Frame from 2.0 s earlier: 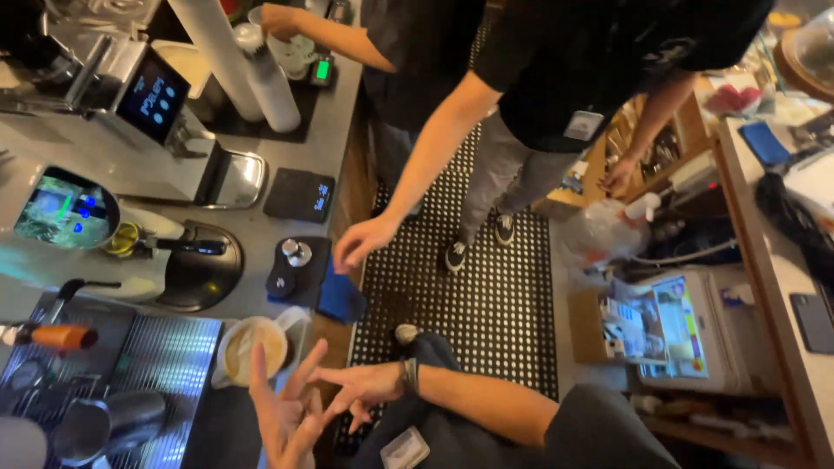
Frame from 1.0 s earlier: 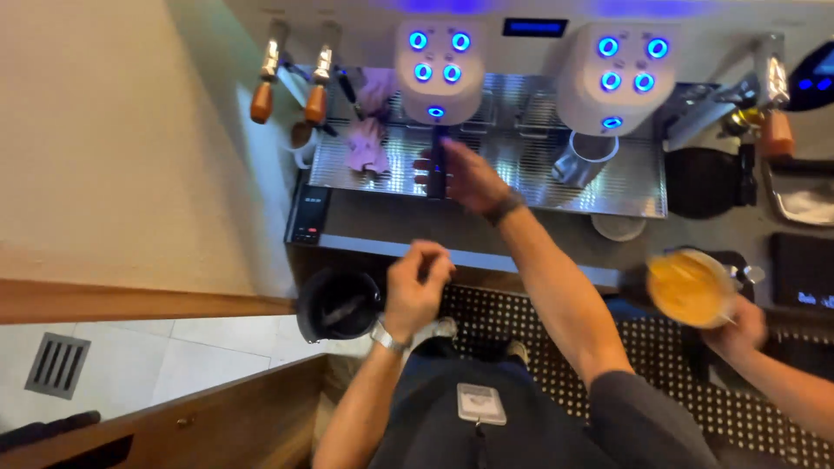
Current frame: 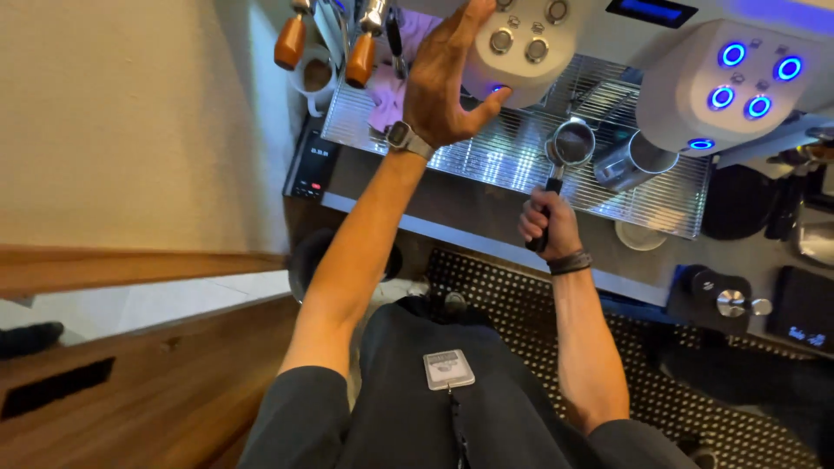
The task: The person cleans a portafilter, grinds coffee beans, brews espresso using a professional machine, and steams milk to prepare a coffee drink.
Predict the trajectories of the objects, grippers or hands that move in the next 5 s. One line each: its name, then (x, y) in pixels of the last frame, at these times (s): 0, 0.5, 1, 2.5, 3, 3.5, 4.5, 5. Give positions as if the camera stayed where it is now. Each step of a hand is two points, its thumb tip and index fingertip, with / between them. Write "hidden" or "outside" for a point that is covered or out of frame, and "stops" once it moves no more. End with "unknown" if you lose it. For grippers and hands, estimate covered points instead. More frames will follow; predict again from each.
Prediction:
steel portafilter with black handle: (562, 164) (471, 239) (337, 267) (673, 393) (697, 391) (662, 386) (716, 436) (710, 438)
blue cleaning cloth: (627, 310) (627, 310) (627, 310) (627, 310) (622, 324) (703, 363) (661, 347) (755, 387)
left hand: (509, 85)/(478, 13) (524, 79)/(492, 16) (58, 375)/(21, 388) (575, 318)/(564, 317) (596, 340)/(575, 340) (654, 391)/(672, 356) (636, 370)/(632, 364) (721, 447)/(766, 412)
right hand: (532, 196)/(543, 205) (487, 250)/(475, 276) (341, 285)/(354, 276) (682, 401)/(650, 401) (704, 403)/(675, 402) (657, 398)/(646, 410) (725, 450)/(704, 455) (710, 445)/(688, 448)

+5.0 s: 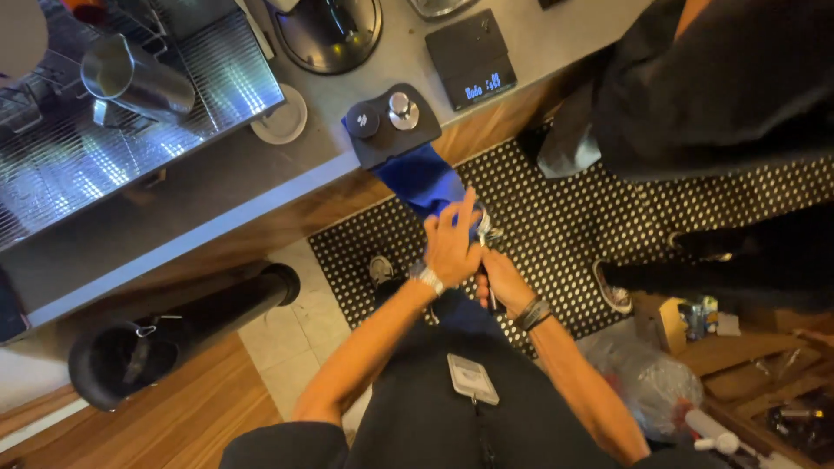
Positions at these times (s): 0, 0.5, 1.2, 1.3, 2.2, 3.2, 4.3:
steel portafilter with black handle: (483, 240) (504, 241) (502, 221) (499, 225) (509, 138) outside outside
steel portafilter with black handle: (335, 13) (335, 13) (335, 13) (335, 13) (335, 13) outside (496, 23)
blue cleaning cloth: (425, 184) (420, 195) (428, 187) (423, 184) (404, 186) stops
left hand: (474, 246)/(472, 191) (439, 237)/(433, 222) (479, 238)/(480, 186) (478, 226)/(467, 174) (432, 239)/(424, 212) outside (485, 58)/(470, 42)
right hand: (484, 247)/(476, 263) (507, 247)/(501, 263) (496, 237)/(496, 259) (494, 239)/(493, 261) (498, 165)/(496, 170) outside (541, 25)/(528, 22)

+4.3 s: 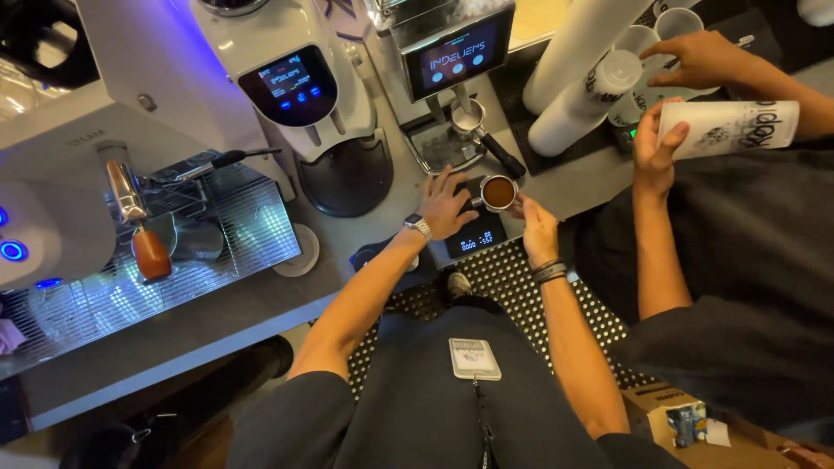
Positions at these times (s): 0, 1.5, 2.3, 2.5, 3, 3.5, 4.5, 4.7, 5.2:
steel portafilter with black handle: (487, 195) (397, 343) (394, 306) (390, 313) (390, 314) (389, 313) (240, 336) (135, 343) (49, 322)
silver coffee tamper: (402, 259) (402, 259) (410, 261) (394, 288) (394, 291) (391, 293) (410, 266) stops
left hand: (478, 215)/(465, 199) (403, 363)/(391, 353) (411, 317)/(401, 322) (410, 345)/(401, 325) (405, 331)/(398, 321) (403, 329)/(403, 320) (248, 368)/(250, 358) (102, 436)/(98, 421) (168, 317)/(148, 311)
right hand: (526, 199)/(516, 192) (402, 244)/(344, 294) (409, 262)/(412, 250) (398, 289)/(396, 273) (410, 289)/(406, 277) (405, 296)/(396, 282) (253, 375)/(253, 369) (150, 378)/(154, 374) (53, 313)/(62, 305)

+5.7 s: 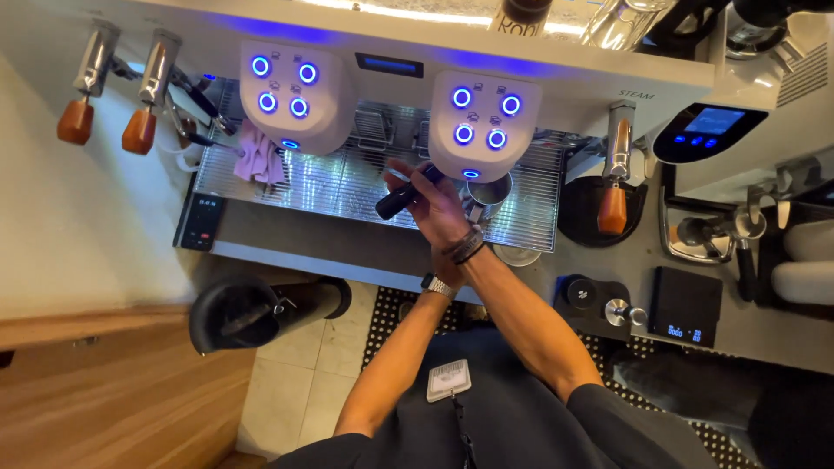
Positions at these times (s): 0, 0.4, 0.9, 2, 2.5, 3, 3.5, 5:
steel portafilter with black handle: (745, 242) (745, 242) (745, 242) (745, 242) (738, 234) (757, 262) (764, 295) (737, 302)
steel portafilter with black handle: (417, 186) (432, 203) (455, 206) (468, 218) stops
left hand: (452, 217)/(443, 202) (408, 262)/(403, 249) (460, 202)/(459, 194) (412, 226)/(404, 214) (655, 334)/(661, 333) (749, 316)/(723, 302) (744, 308)/(719, 292) (687, 286)/(669, 294)
right hand: (414, 173)/(419, 170) (425, 185)/(428, 183) (474, 175)/(441, 203) (489, 267)/(496, 245) (731, 261)/(752, 257) (708, 276)/(708, 283) (726, 345)/(725, 332) (704, 365)/(736, 342)

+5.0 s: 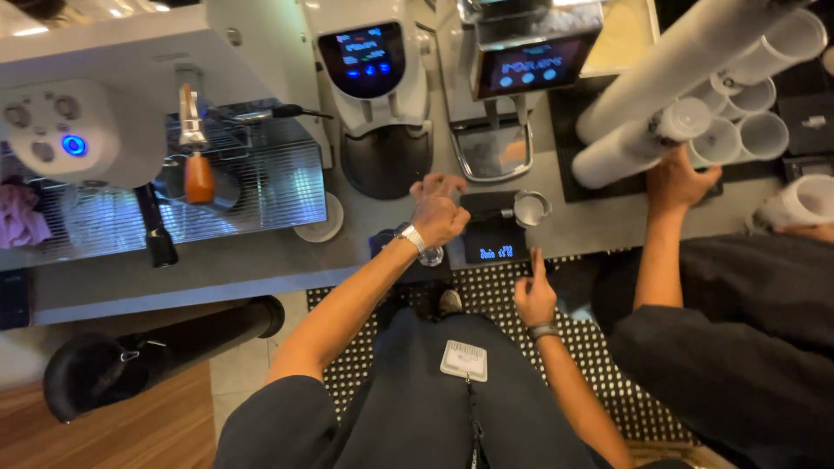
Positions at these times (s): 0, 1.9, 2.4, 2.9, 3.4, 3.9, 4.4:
steel portafilter with black handle: (513, 211) (369, 131) (378, 123) stops
left hand: (464, 211)/(457, 223) (383, 147)/(368, 129) (386, 141)/(379, 134) (390, 140)/(377, 140) (410, 149)/(404, 144) (404, 145)/(381, 133) (405, 165)/(403, 133)
right hand: (524, 278)/(539, 248) (575, 233)/(567, 207) (651, 172)/(657, 156) (314, 372)/(274, 341) (276, 371)/(268, 376) (286, 377)/(280, 382) (294, 391)/(285, 394)

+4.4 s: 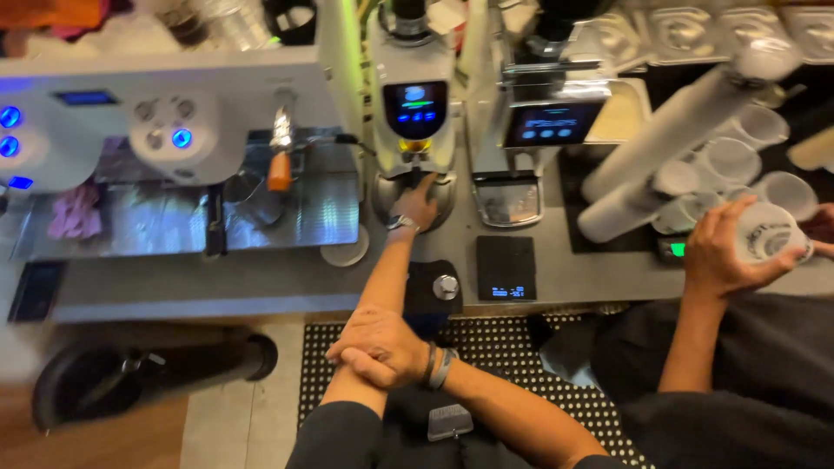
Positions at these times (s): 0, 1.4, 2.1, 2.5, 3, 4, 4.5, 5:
left hand: (435, 201)/(436, 174) (429, 203)/(432, 181) (548, 190)/(552, 186) (778, 74)/outside unknown
right hand: (346, 352)/(332, 360) (374, 354)/(350, 355) (397, 374)/(383, 365) (569, 358)/(555, 343) (593, 323)/(576, 314) (410, 316)/(397, 310) (350, 342)/(335, 341) (367, 332)/(352, 330)

